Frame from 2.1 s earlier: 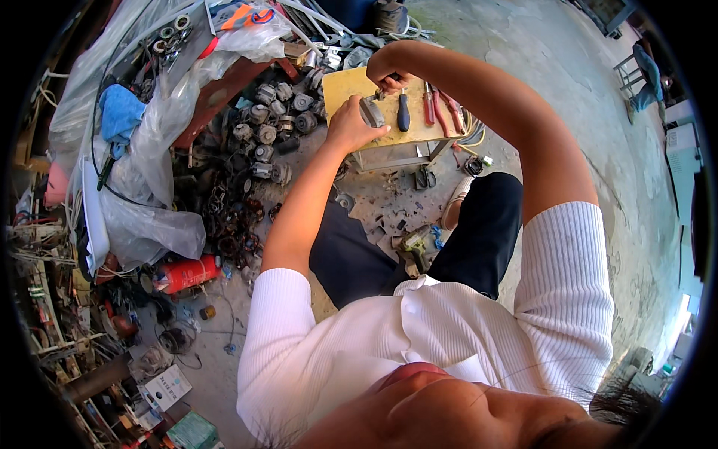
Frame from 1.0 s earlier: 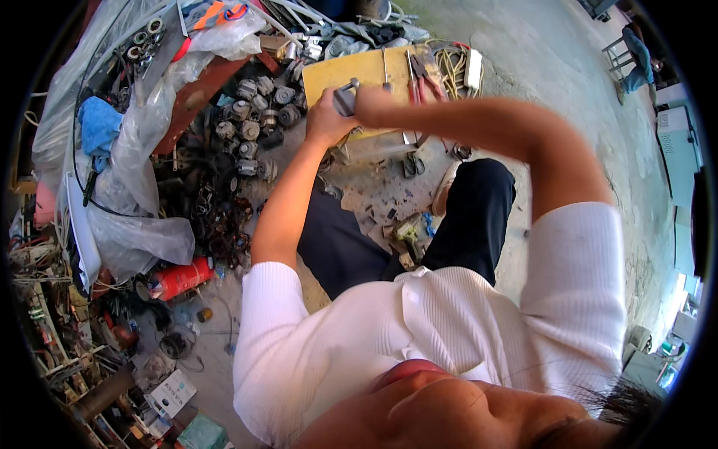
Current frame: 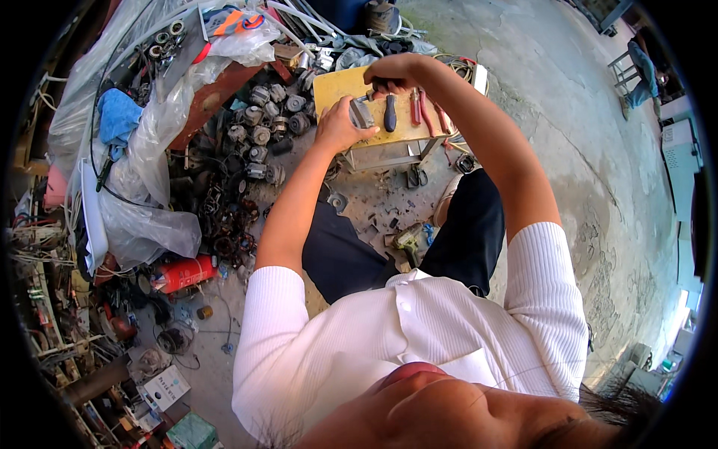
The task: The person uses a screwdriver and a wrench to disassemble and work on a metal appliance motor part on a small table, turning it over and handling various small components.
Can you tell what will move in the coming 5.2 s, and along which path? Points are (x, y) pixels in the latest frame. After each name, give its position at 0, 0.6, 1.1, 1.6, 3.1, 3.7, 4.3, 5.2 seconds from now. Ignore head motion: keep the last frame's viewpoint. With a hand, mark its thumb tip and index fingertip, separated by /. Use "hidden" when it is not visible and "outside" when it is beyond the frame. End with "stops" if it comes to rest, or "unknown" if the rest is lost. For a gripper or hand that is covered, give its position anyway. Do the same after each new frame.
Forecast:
black-handled ratchet wrench: (376, 93) (365, 108) (402, 109) (390, 125) (381, 127) (388, 127) (378, 122) (388, 117)
left hand: (374, 130)/(350, 97) (366, 139)/(341, 102) (370, 137)/(344, 101) (370, 139)/(342, 100) (348, 106)/(345, 103) (350, 104)/(353, 101) (335, 104)/(340, 102) (345, 101)/(347, 99)
right hand: (363, 83)/(372, 89) (371, 134)/(366, 109) (407, 120)/(404, 104) (396, 137)/(393, 124) (380, 136)/(379, 139) (394, 143)/(388, 134) (385, 142)/(380, 125) (375, 111)/(376, 119)

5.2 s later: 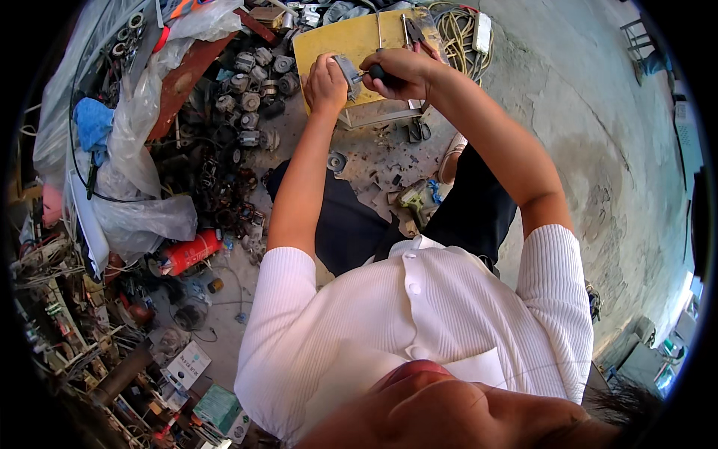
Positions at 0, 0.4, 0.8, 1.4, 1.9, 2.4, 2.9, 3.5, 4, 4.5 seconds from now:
gray metal appliance motor: (348, 75) (345, 78) (346, 77) (343, 75) (338, 70) (336, 63) (340, 63) (348, 61) (346, 63) (338, 57)
black-handled ratchet wrench: (377, 73) (371, 90) (379, 102) (370, 90) (361, 67) (378, 49) (375, 75) (378, 65) (371, 66) (366, 67)
left hand: (329, 59)/(332, 56) (325, 61)/(329, 58) (327, 60)/(331, 55) (324, 58)/(329, 56) (330, 60)/(321, 40) (346, 83)/(325, 43) (351, 85)/(327, 44) (357, 84)/(330, 43) (356, 84)/(330, 44) (349, 80)/(322, 39)
right hand: (360, 67)/(363, 76) (371, 119)/(375, 84) (366, 112)/(362, 102) (372, 107)/(372, 83) (358, 77)/(352, 77) (379, 60)/(375, 55) (377, 79)/(369, 85) (358, 65)/(361, 69) (384, 90)/(384, 87) (362, 84)/(372, 80)

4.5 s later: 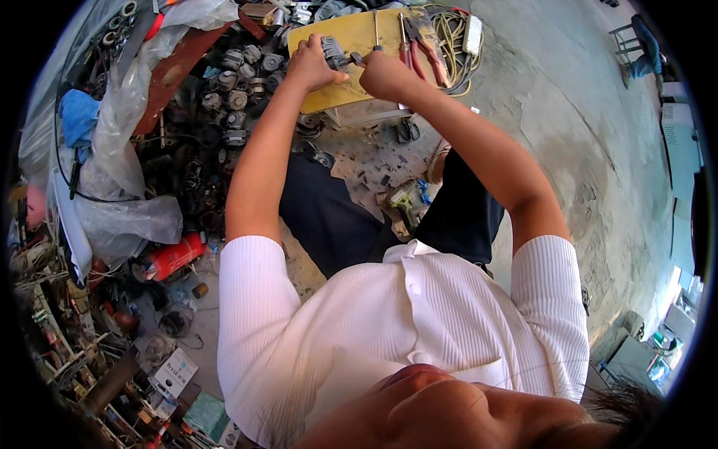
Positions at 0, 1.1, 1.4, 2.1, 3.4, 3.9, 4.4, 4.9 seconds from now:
black-handled ratchet wrench: (362, 63) (358, 70) (356, 60) (360, 77) (385, 62) (381, 71) (374, 63) (373, 69)
left hand: (343, 76)/(318, 34) (337, 78)/(315, 37) (336, 76)/(314, 35) (338, 78)/(315, 37) (351, 75)/(319, 38) (348, 80)/(331, 39) stops
right hand: (358, 80)/(368, 77) (362, 90)/(361, 65) (343, 56)/(340, 66) (361, 96)/(363, 74) (387, 70)/(380, 65) (374, 71)/(367, 74) (378, 69)/(378, 80) (379, 78)/(372, 68)

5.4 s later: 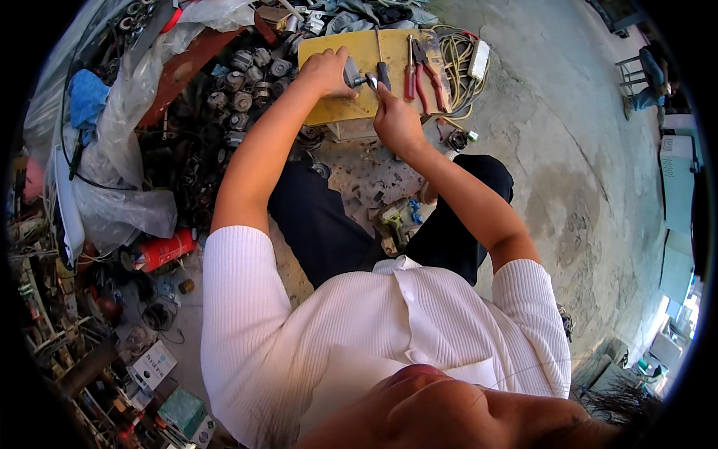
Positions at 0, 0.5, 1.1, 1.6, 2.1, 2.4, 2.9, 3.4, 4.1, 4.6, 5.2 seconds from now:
gray metal appliance motor: (351, 74) (339, 63) (339, 69) (341, 66) (341, 68) (346, 67) (344, 65) (345, 67) (345, 66) (345, 66) (337, 68)
black-handled ratchet wrench: (377, 91) (367, 73) (366, 83) (371, 89) (366, 77) (370, 89) (373, 67) (367, 90) (367, 89) (413, 80) (396, 74)
left hand: (353, 96)/(340, 54) (342, 88)/(328, 48) (338, 88)/(330, 51) (339, 87)/(332, 49) (340, 90)/(331, 50) (344, 87)/(336, 51) (343, 87)/(335, 50) (342, 88)/(335, 50) (340, 88)/(336, 50) (342, 87)/(336, 46) (336, 91)/(330, 47)
right hand: (381, 103)/(378, 86) (374, 92)/(368, 74) (370, 106)/(369, 82) (366, 96)/(367, 78) (361, 81)/(357, 83) (365, 116)/(377, 85) (361, 58)/(357, 67) (359, 121)/(373, 89) (359, 115)/(368, 95) (401, 93)/(407, 80) (394, 55)/(404, 59)

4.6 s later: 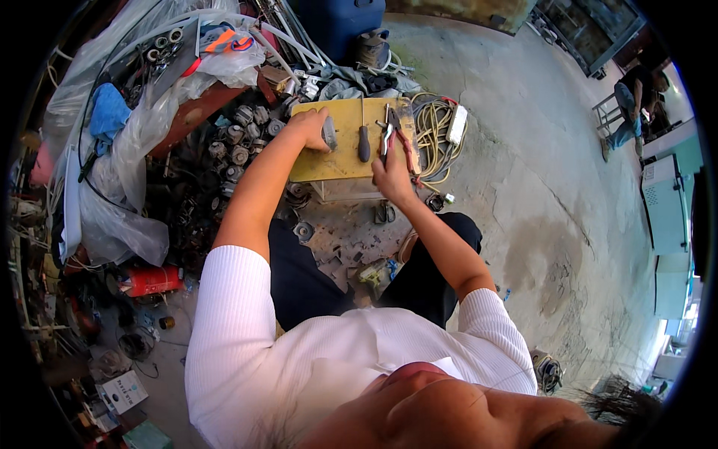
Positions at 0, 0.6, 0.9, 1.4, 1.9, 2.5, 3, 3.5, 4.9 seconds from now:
black-handled ratchet wrench: (385, 146) (369, 137) stops
red-handled socket screwdriver: (382, 141) (382, 141) (382, 141) (382, 141) (381, 136) (376, 127) (359, 118) (379, 115) (369, 129)
left hand: (324, 151)/(322, 114) (319, 155)/(317, 115) (324, 124)/(312, 86) (296, 115)/(285, 98) (295, 126)/(290, 112) (304, 129)/(291, 117) (330, 138)/(296, 114) (344, 146)/(302, 122) (336, 147)/(312, 122)
right hand: (375, 158)/(381, 146) (370, 124)/(379, 127) (406, 105)/(410, 107) (412, 115)/(414, 112) (382, 141)/(397, 145) (376, 134)/(389, 138) (366, 122)/(371, 118) (387, 112)/(394, 116) (402, 122)/(391, 142)

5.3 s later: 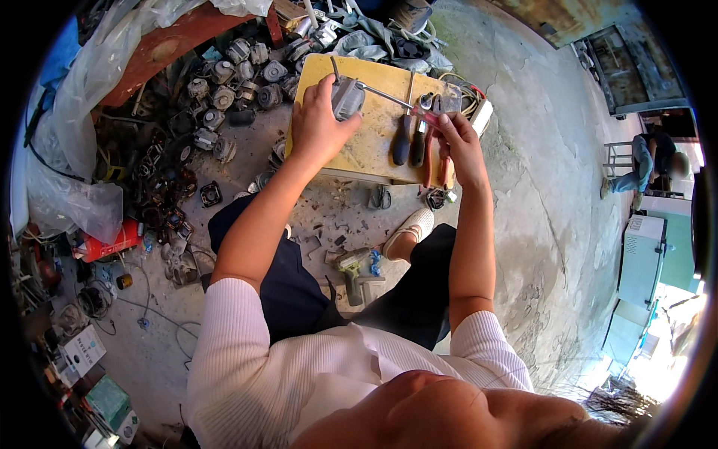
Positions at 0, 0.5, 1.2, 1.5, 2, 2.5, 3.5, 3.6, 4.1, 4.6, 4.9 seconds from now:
gray metal appliance motor: (347, 98) (345, 92) (340, 94) (329, 84) (325, 86) (325, 86) (333, 89) stops
red-handled socket screwdriver: (413, 110) (410, 103) (411, 82) (403, 79) (395, 98) (396, 105) (401, 112) stops
left hand: (356, 115)/(330, 76) (355, 109)/(326, 72) (354, 98)/(321, 69) (344, 94)/(308, 65) (336, 97)/(305, 62) (337, 97)/(311, 59) (343, 102)/(319, 62) unknown
right hand: (443, 114)/(433, 120) (447, 102)/(427, 115) (451, 92)/(457, 81) (459, 86)/(442, 82) (428, 108)/(415, 114) (421, 108)/(405, 119) (415, 113)/(403, 116) (415, 113)/(404, 114) (410, 121)/(405, 127) (409, 121)/(402, 124) (409, 121)/(404, 119)

